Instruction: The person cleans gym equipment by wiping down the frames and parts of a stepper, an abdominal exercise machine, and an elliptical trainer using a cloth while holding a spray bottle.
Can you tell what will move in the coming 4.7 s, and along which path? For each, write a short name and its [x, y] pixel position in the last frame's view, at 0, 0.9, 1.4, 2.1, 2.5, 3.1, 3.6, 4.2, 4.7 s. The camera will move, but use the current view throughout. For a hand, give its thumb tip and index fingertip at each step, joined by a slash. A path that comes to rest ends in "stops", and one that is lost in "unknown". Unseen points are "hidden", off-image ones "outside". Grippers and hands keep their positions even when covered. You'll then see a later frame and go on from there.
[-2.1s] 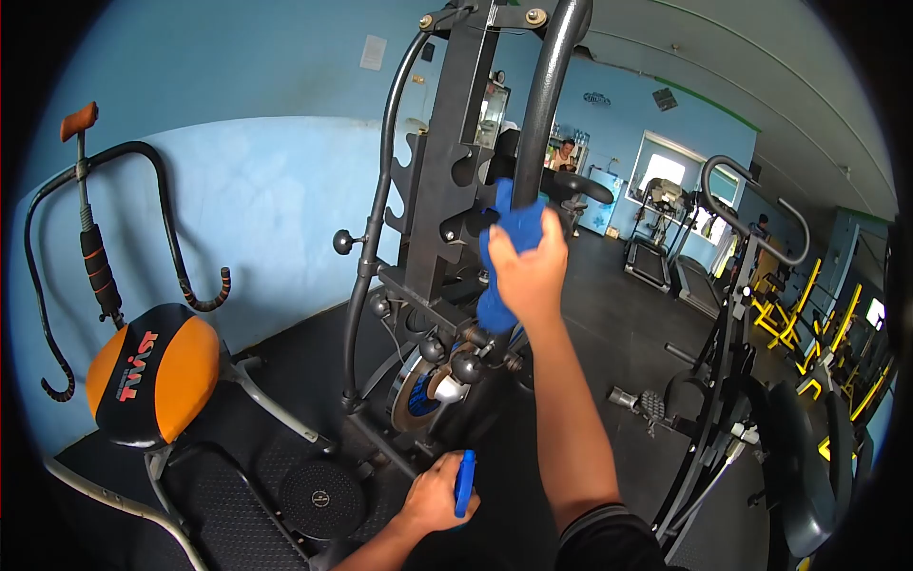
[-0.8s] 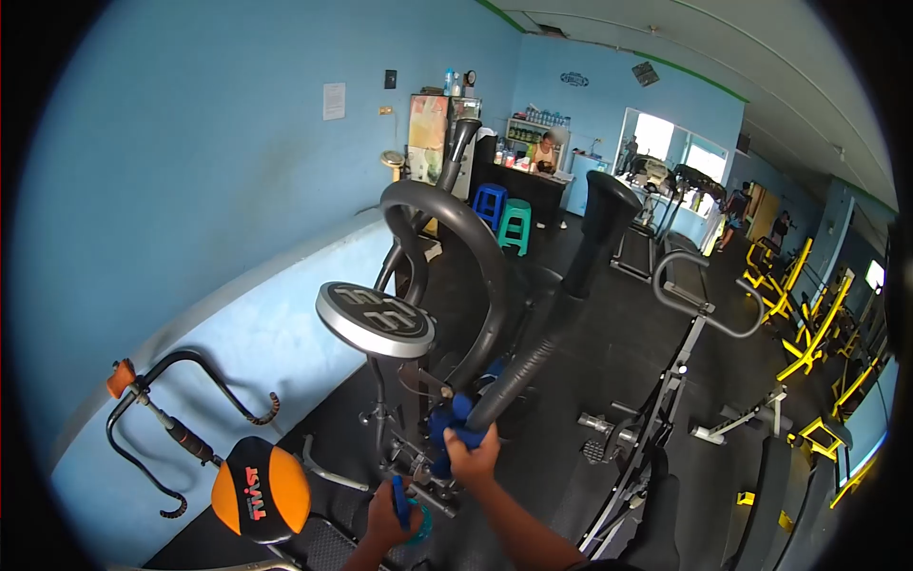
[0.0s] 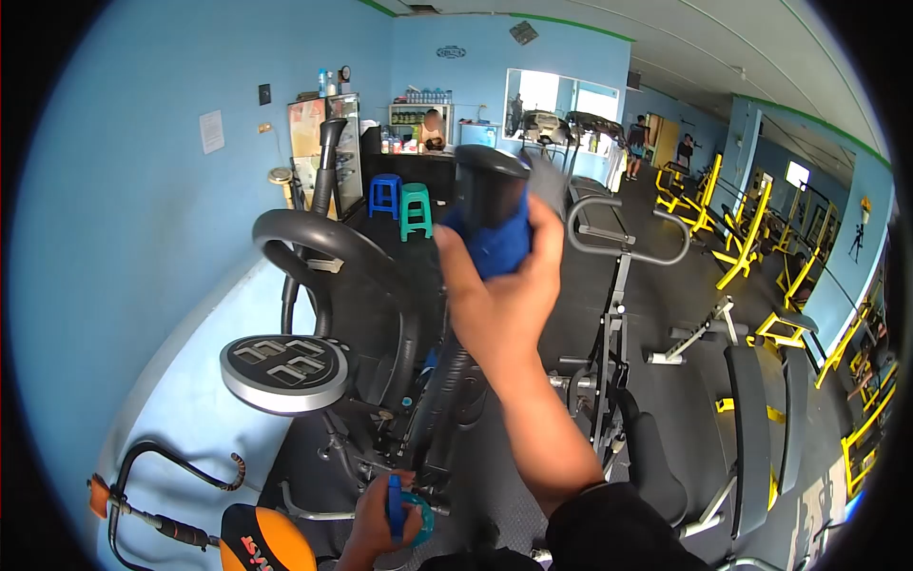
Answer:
blue and grey cleaning cloth: [496, 236] [460, 212] [409, 496] [468, 462] [528, 486] [391, 523] [328, 501] [373, 467] [388, 477]
teal spray bottle with blue trigger head: [405, 514] [396, 517] [367, 550] [390, 563] [442, 530] [356, 528] [309, 532] [332, 526] [336, 550]
left hand: [417, 513]/[405, 484] [406, 514]/[399, 481] [377, 547]/[361, 517] [396, 560]/[383, 538] [446, 534]/[428, 503] [369, 526]/[349, 495] [320, 533]/[301, 503] [340, 527]/[326, 499] [345, 552]/[327, 530]
right hand: [443, 249]/[519, 209] [448, 298]/[443, 264] [395, 509]/[390, 486] [468, 474]/[473, 433] [545, 476]/[534, 491] [394, 526]/[388, 524] [339, 506]/[327, 485] [380, 482]/[373, 468] [389, 491]/[387, 481]

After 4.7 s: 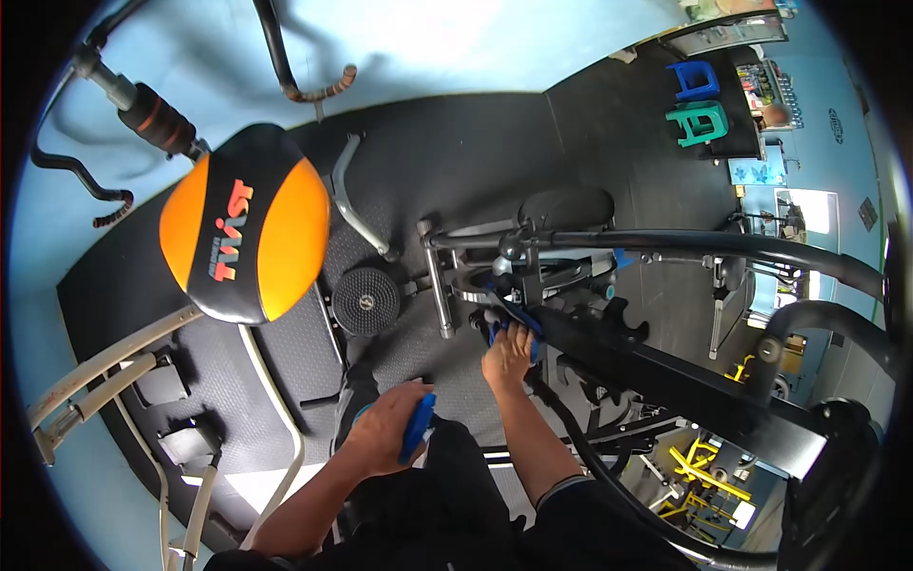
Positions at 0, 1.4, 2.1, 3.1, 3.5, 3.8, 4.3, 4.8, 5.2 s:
blue and grey cleaning cloth: [514, 334] [519, 363] [559, 499] [681, 402] [691, 351] [737, 312] [760, 253] [752, 199] [755, 214]
teal spray bottle with blue trigger head: [412, 433] [436, 437] [536, 523] [692, 391] [719, 342] [739, 313] [752, 285] [777, 252] [773, 246]
left hand: [421, 441]/[430, 394] [444, 449]/[456, 409] [538, 531]/[557, 507] [693, 395]/[700, 377] [721, 344]/[723, 325] [740, 312]/[741, 291] [752, 281]/[750, 258] [777, 246]/[771, 236] [775, 237]/[769, 234]
right hand: [496, 346]/[505, 332] [507, 386]/[519, 368] [560, 513]/[565, 496] [686, 405]/[678, 401] [698, 346]/[689, 346] [742, 307]/[734, 304] [763, 243]/[756, 244] [753, 200]/[749, 197] [757, 208]/[754, 209]

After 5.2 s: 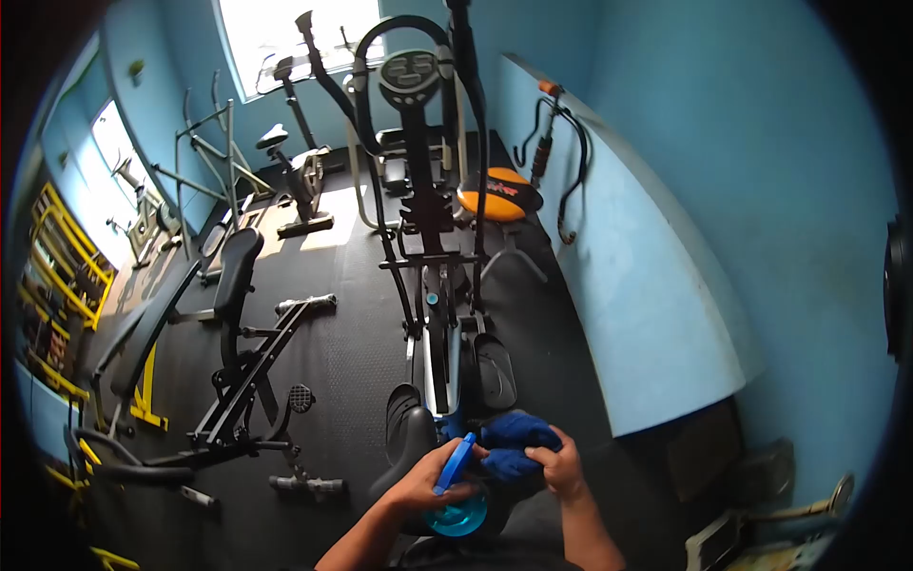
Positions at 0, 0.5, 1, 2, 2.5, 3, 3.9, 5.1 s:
blue and grey cleaning cloth: [516, 444] [599, 376] [526, 221] [443, 139] [437, 122] [455, 133] [512, 234] [419, 184]
teal spray bottle with blue trigger head: [455, 492] [561, 399] [521, 320] [502, 210] [498, 196] [493, 194] [482, 228] [474, 280]
left hand: [477, 489]/[484, 452] [570, 385]/[549, 363] [529, 305]/[506, 293] [500, 200]/[475, 204] [495, 188]/[467, 194] [490, 187]/[462, 188] [482, 216]/[456, 214] [474, 268]/[450, 270]
right hand: [530, 449]/[525, 439] [597, 375]/[588, 370] [536, 215]/[536, 214] [465, 139]/[451, 137] [454, 127]/[442, 122] [454, 132]/[438, 126] [509, 227]/[501, 229] [421, 186]/[412, 170]

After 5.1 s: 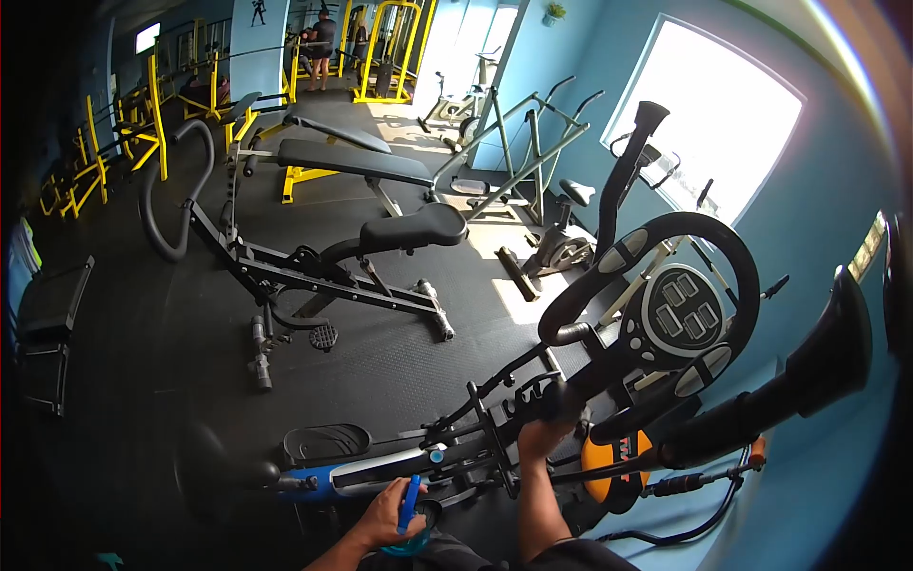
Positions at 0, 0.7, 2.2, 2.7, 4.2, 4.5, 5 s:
blue and grey cleaning cloth: [549, 405] [552, 341] [553, 302] [638, 248] [642, 481] [834, 251] [634, 464]
teal spray bottle with blue trigger head: [408, 521] [397, 519] [482, 449] [472, 459] [427, 541] [465, 552] [441, 559]
left hand: [423, 519]/[420, 490] [417, 514]/[410, 481] [505, 449]/[504, 402] [495, 459]/[492, 415] [450, 543]/[457, 504] [484, 556]/[490, 518] [461, 558]/[466, 522]
right hand: [548, 409]/[564, 388] [550, 348]/[561, 333] [589, 307]/[583, 284] [673, 227]/[668, 204] [628, 460]/[668, 431] [788, 385]/[855, 266] [605, 461]/[693, 442]

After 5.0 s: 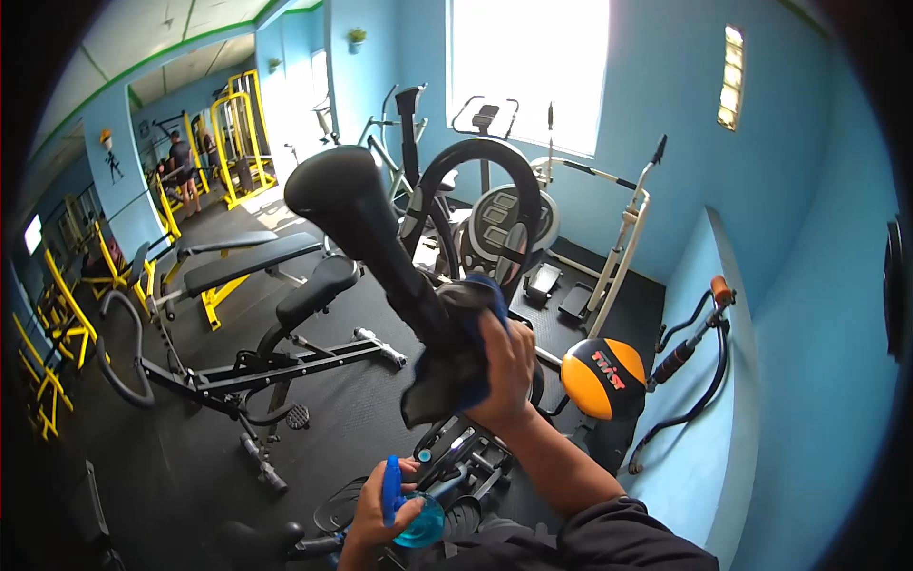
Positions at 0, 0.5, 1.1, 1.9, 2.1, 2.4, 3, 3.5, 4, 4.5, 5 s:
blue and grey cleaning cloth: [456, 350] [509, 379] [524, 462] [490, 495] [474, 461] [446, 430] [435, 445] [464, 452] [406, 476] [380, 498] [371, 534]
teal spray bottle with blue trigger head: [408, 511] [472, 501] [494, 529] [461, 559] [454, 547] [440, 536] [445, 512] [455, 504] [416, 537] [402, 563] outside
left hand: [423, 504]/[411, 472] [486, 496]/[476, 466] [506, 523]/[487, 500] [472, 552]/[460, 532] [467, 544]/[455, 523] [452, 531]/[440, 514] [458, 509]/[445, 494] [467, 500]/[455, 483] [425, 533]/[411, 522] [409, 562]/[393, 552] outside
right hand: [441, 361]/[491, 307] [499, 375]/[536, 347] [525, 464]/[530, 462] [499, 493]/[489, 482] [478, 456]/[475, 453] [452, 457]/[447, 445] [449, 467]/[448, 462] [460, 462]/[465, 462] [407, 496]/[403, 485] [387, 513]/[380, 504] [379, 547]/[379, 543]

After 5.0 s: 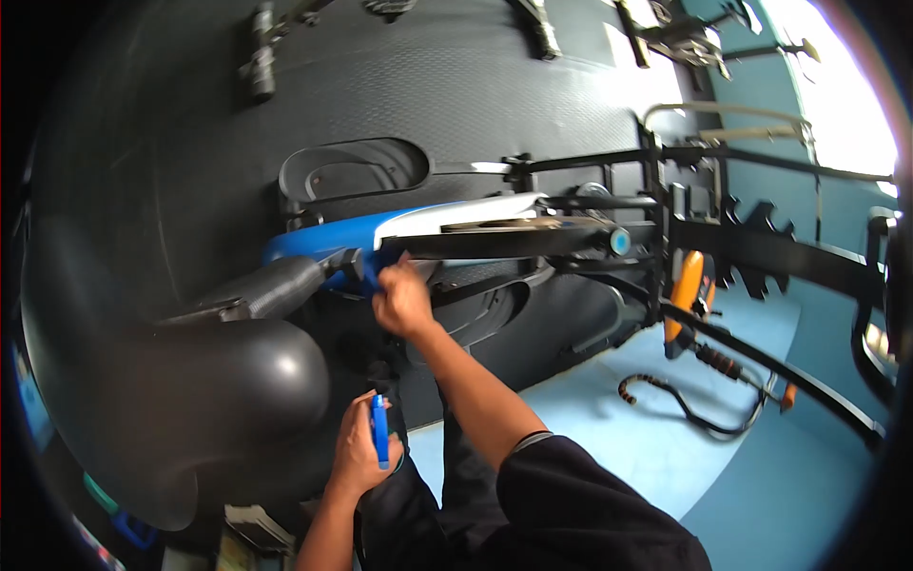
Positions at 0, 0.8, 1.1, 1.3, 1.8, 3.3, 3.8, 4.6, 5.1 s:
blue and grey cleaning cloth: [382, 267] [489, 308] [442, 323] [511, 295] [507, 296] [461, 340] [502, 319] [435, 347] [419, 341]
teal spray bottle with blue trigger head: [382, 437] [418, 387] [431, 386] [428, 383] [442, 381] [452, 388] [450, 392] [415, 400] [407, 402]
left hand: [391, 439]/[377, 399] [421, 391]/[421, 353] [434, 387]/[433, 348] [430, 388]/[429, 347] [444, 383]/[440, 354] [458, 393]/[457, 360] [457, 396]/[456, 365] [417, 404]/[417, 362] [407, 407]/[406, 361]
right hand: [382, 300]/[385, 292] [479, 310]/[489, 296] [440, 340]/[447, 320] [489, 308]/[498, 293] [492, 318]/[497, 300] [452, 369]/[464, 348] [489, 344]/[503, 326] [427, 373]/[429, 359] [423, 361]/[419, 340]

